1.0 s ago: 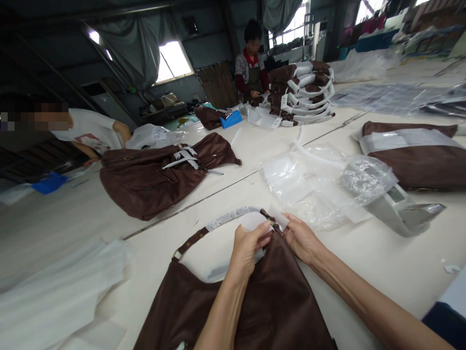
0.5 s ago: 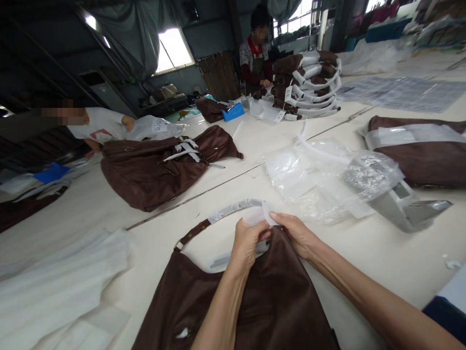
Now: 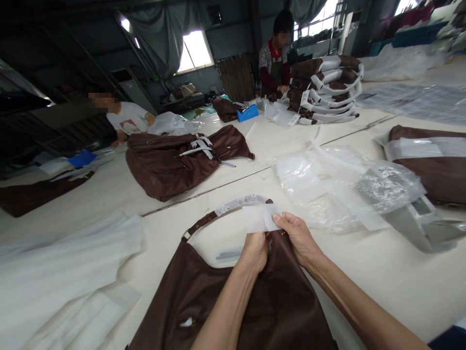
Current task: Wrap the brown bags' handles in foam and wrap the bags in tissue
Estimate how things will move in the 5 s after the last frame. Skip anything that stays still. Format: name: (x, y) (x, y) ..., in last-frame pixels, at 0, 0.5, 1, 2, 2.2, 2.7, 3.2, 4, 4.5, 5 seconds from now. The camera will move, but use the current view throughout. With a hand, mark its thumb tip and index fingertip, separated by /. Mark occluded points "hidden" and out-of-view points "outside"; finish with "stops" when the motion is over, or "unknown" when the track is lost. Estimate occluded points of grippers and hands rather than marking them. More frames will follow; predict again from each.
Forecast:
brown leather shoulder bag: (237, 301) (232, 305) (231, 312) (228, 301) (228, 297) (228, 304) (226, 309) (234, 303) (279, 282) (283, 283)
small white foam sheet: (264, 218) (272, 218) (273, 224) (269, 224) (269, 224) (270, 220) (267, 221) (268, 219) (270, 216) (275, 217)
left hand: (270, 214)/(269, 209) (269, 216)/(278, 213) (269, 217)/(274, 228) (268, 218)/(268, 224) (268, 218)/(268, 223) (270, 217)/(271, 214) (266, 216)/(269, 210) (267, 216)/(276, 213) (272, 217)/(275, 216) (279, 219)/(278, 219)
right hand: (275, 216)/(275, 223) (270, 221)/(274, 230) (269, 229)/(266, 229) (277, 216)/(282, 219) (276, 218)/(273, 223) (271, 226)/(267, 230) (279, 227)/(280, 227) (271, 227)/(271, 235) (373, 234)/(364, 231) (440, 204)/(453, 219)

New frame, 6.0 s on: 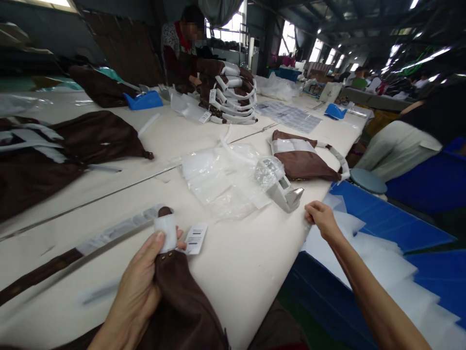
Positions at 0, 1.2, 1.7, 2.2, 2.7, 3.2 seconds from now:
brown leather shoulder bag: (171, 316) outside outside outside outside outside
small white foam sheet: (166, 232) (152, 244) (157, 243) (158, 243) (173, 232) (168, 235)
piece of clear tape: (305, 214) (158, 240) (161, 240) (161, 244) hidden hidden
left hand: (168, 236)/(173, 230) (151, 242)/(162, 242) (154, 240)/(164, 237) (154, 242)/(168, 236) (133, 248)/(141, 228) (149, 238)/(158, 246)
right hand: (304, 208)/(311, 215) (161, 244)/(174, 242) (163, 242)/(176, 224) (163, 243)/(167, 247) (169, 233)/(173, 232) (169, 234)/(172, 230)

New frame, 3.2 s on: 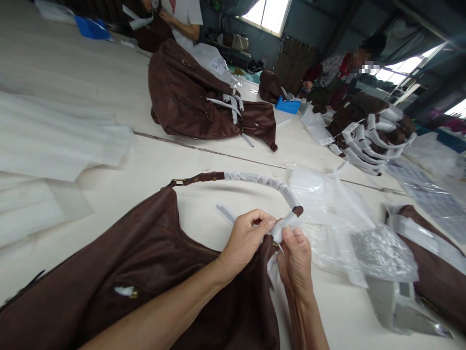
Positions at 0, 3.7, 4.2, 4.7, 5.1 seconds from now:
brown leather shoulder bag: (167, 297) (215, 291) (209, 297) (187, 335) (187, 329)
small white foam sheet: hidden hidden hidden (345, 290) (220, 233)
left hand: (278, 220)/(276, 230) (212, 215)/(207, 212) (208, 213)/(205, 209) (197, 213)/(200, 214) (198, 215)/(195, 219)

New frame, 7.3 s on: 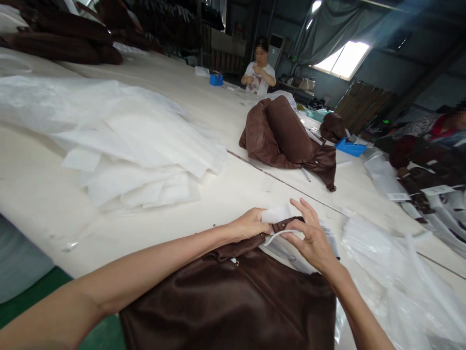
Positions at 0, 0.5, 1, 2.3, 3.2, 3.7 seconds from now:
brown leather shoulder bag: (248, 301) (246, 298) (243, 296) (250, 295) (279, 297) (279, 315)
small white foam sheet: (333, 264) (333, 262) hidden hidden (346, 254) hidden
left hand: (273, 234)/(279, 229) (271, 224)/(275, 229) (280, 233)/(279, 232) (278, 231)/(278, 229) (281, 224)/(279, 240) (286, 235)/(276, 240)
right hand: (283, 234)/(284, 235) (282, 223)/(289, 232) (287, 228)/(280, 201) (287, 233)/(280, 229) (292, 234)/(285, 237) (308, 230)/(303, 223)

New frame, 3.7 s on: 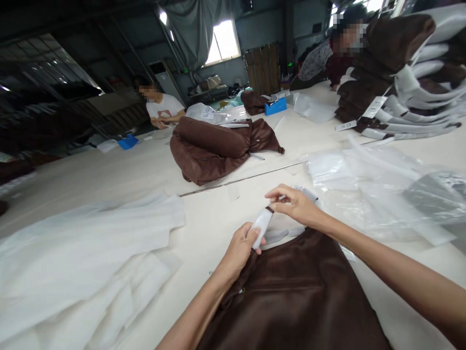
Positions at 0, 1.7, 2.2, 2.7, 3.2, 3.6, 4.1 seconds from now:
brown leather shoulder bag: (295, 297) hidden hidden (307, 272) (299, 302) (288, 293) (298, 297)
small white foam sheet: hidden hidden hidden (326, 201) (321, 207) stops
small white foam sheet: (261, 227) hidden hidden (271, 221) (269, 226) (268, 225) (264, 226)
piece of clear tape: hidden outside outside outside (280, 232) (268, 230) (269, 233)
right hand: (271, 210)/(267, 206) outside outside outside (284, 230)/(289, 236) (269, 229)/(279, 236) (271, 232)/(274, 235)

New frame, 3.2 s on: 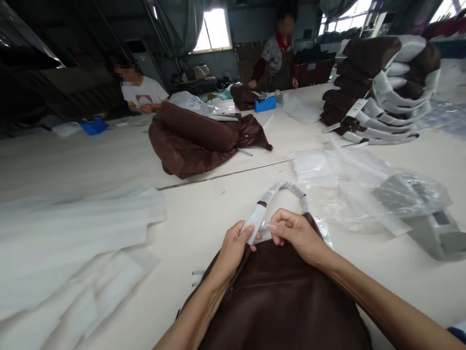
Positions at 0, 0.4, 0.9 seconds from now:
brown leather shoulder bag: (280, 297) (270, 289) (280, 293)
piece of clear tape: (265, 228) (253, 227) (254, 230)
right hand: (269, 226)/(274, 232) (254, 225)/(263, 232) (255, 228)/(259, 232)

